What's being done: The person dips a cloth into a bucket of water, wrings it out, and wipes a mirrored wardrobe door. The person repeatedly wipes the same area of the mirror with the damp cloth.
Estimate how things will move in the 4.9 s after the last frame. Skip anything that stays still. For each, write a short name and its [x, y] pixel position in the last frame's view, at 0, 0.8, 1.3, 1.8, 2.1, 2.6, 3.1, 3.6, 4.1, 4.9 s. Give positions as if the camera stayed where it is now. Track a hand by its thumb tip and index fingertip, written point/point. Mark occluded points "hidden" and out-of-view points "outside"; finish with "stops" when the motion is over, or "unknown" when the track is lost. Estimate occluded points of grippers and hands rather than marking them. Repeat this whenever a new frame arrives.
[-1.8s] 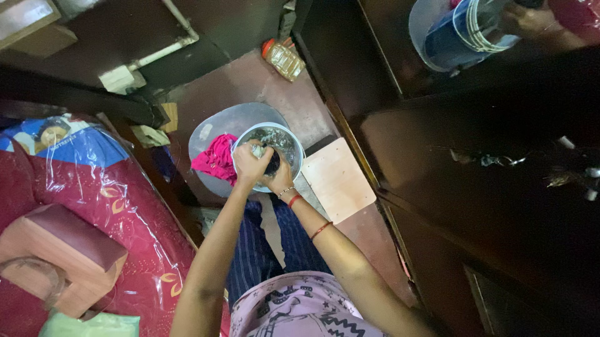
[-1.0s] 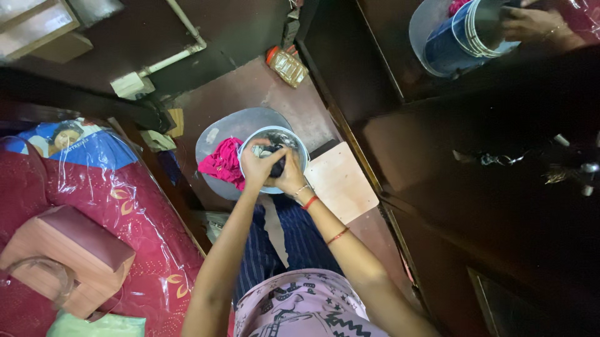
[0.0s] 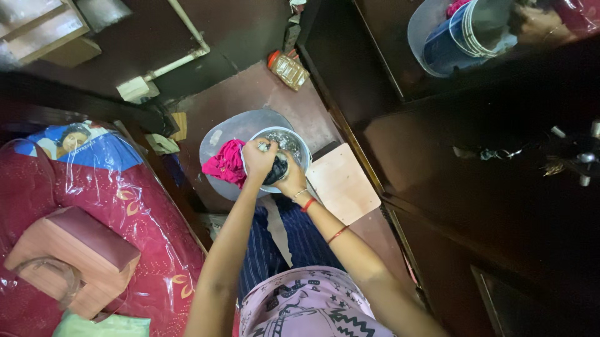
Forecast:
pale patterned and navy cloth: [276, 167] [270, 165] [275, 163] [292, 148] [287, 148] [307, 148] [418, 241] outside outside outside
left hand: [275, 142]/[269, 144] [265, 139]/[258, 141] [272, 135]/[274, 142] [285, 121]/[287, 129] [274, 120]/[278, 128] [308, 123]/[305, 120] [450, 236]/[444, 220] outside outside outside
right hand: [266, 181]/[281, 151] [268, 179]/[281, 149] [285, 167]/[284, 139] [286, 159]/[298, 139] [292, 160]/[297, 140] [304, 165]/[331, 144] [404, 261]/[432, 248] outside outside [545, 332]/outside

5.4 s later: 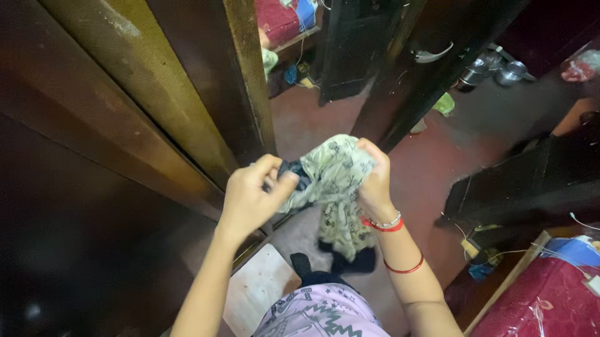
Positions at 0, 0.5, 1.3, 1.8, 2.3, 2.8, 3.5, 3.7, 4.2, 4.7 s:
pale patterned and navy cloth: [336, 190] [345, 128] outside [300, 86] [351, 26] [352, 56] [356, 43] [359, 42] [356, 50] [351, 39]
left hand: [295, 175]/[281, 165] [322, 152]/[334, 119] [263, 126]/[244, 89] [278, 115]/[248, 70] [287, 107]/[256, 71] [293, 117]/[262, 69] [288, 97]/[264, 72] [286, 96]/[266, 73] [287, 92]/[266, 70] [293, 89]/[266, 64]
right hand: [348, 155]/[349, 156] [288, 145]/[300, 110] [274, 42]/[294, 1] [276, 121]/[281, 97] [295, 53]/[309, 26] [347, 54]/[360, 32] [354, 31]/[375, 8] [369, 17]/outside [366, 15]/outside [366, 9]/outside

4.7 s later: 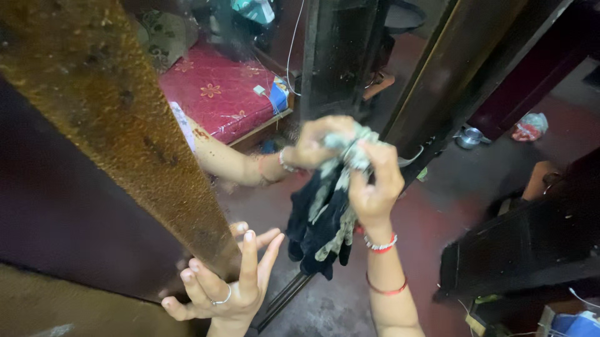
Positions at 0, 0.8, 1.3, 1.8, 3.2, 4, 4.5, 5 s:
pale patterned and navy cloth: [341, 192] [352, 197] [339, 253] [324, 321] [333, 228] [326, 237] [331, 232] [331, 235]
left hand: [279, 240]/[246, 229] [280, 243]/[245, 230] [338, 298]/[310, 269] [317, 302]/[329, 288] [314, 233]/[308, 200] [309, 226]/[309, 190] [309, 223]/[306, 190] [319, 240]/[310, 180]
right hand: [354, 158]/[361, 144] [362, 151]/[369, 139] [343, 255]/[364, 224] [319, 280]/[313, 260] [343, 167]/[346, 162] [338, 174]/[342, 167] [350, 161]/[354, 156] [341, 177]/[345, 171]

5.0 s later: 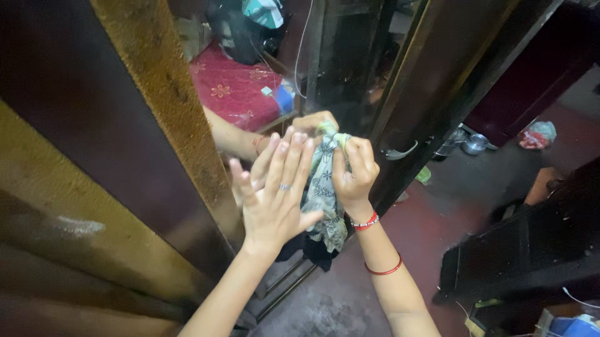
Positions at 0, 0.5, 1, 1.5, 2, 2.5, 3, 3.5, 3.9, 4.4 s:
pale patterned and navy cloth: [327, 197] [323, 199] [326, 199] [325, 171] [300, 191] [283, 227] [268, 244] [274, 261] [254, 244] [237, 261]
left hand: [317, 206]/[309, 145] [306, 193]/[308, 140] [306, 194]/[307, 141] [324, 242]/[308, 197] [303, 268]/[276, 209] [288, 289]/[265, 244] [282, 285]/[252, 238] [281, 280]/[250, 228] [258, 304]/[216, 249] [243, 306]/[199, 256]
right hand: [337, 145]/[340, 139] [337, 141]/[340, 135] [341, 141]/[342, 134] [342, 120]/[341, 118] [294, 151]/[294, 145] [250, 201]/[250, 198] [230, 186]/[234, 185] [237, 206]/[237, 198] [225, 183]/[230, 182] [214, 194]/[221, 196]

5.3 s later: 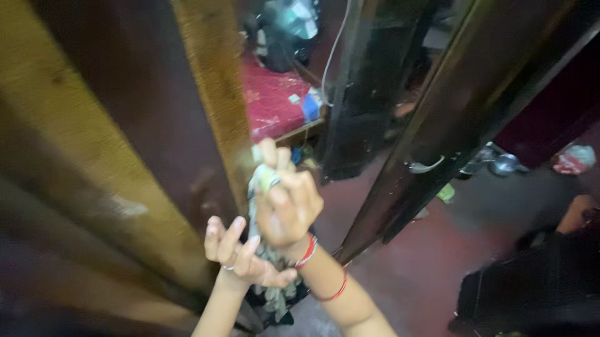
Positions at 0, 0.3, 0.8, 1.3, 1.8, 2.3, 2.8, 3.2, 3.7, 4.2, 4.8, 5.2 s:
pale patterned and navy cloth: [268, 239] [314, 219] [353, 189] [363, 197] [380, 174] [352, 228] [360, 289] [341, 308] [343, 161] [356, 156] [291, 233] [296, 242]
left hand: [294, 273]/[257, 234] [288, 219]/[273, 194] [283, 207]/[281, 196] [285, 212]/[281, 198] [287, 212]/[281, 200] [307, 237]/[305, 221] [337, 264]/[343, 253] [345, 251]/[336, 253] [276, 246]/[264, 202] [278, 264]/[272, 201] [282, 291]/[273, 200] [299, 244]/[281, 193]
right hand: [259, 180]/[266, 184] [345, 161]/[345, 165] [383, 137]/[385, 143] [412, 119]/[418, 122] [406, 121]/[412, 124] [370, 196]/[376, 198] [412, 289]/[423, 248] outside/[351, 281] [302, 192]/[310, 176] [311, 173]/[334, 147] [260, 243]/[268, 207] [267, 234]/[274, 205]

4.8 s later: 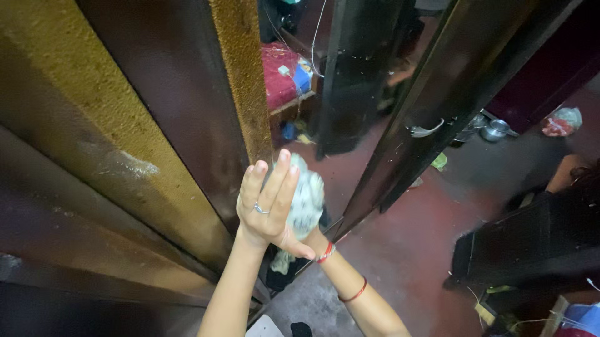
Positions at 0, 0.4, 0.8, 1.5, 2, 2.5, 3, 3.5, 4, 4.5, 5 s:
pale patterned and navy cloth: [304, 204] [308, 212] [354, 168] [339, 188] [312, 210] [337, 163] [356, 202] [393, 143] [358, 190] [329, 209] [336, 201]
left hand: [313, 254]/[296, 167] [323, 209]/[301, 160] [302, 183]/[303, 162] [303, 190]/[300, 162] [333, 237]/[301, 170] [329, 225]/[301, 171] [307, 192]/[304, 168] stops
right hand: [275, 215]/[279, 180] [280, 207]/[284, 178] [343, 173]/[346, 162] [331, 187]/[339, 174] [286, 210]/[291, 180] [300, 179]/[302, 161] [348, 199]/[356, 188] [373, 145]/[379, 131] [347, 189]/[348, 180] [336, 191]/[343, 179] [335, 188]/[339, 184]

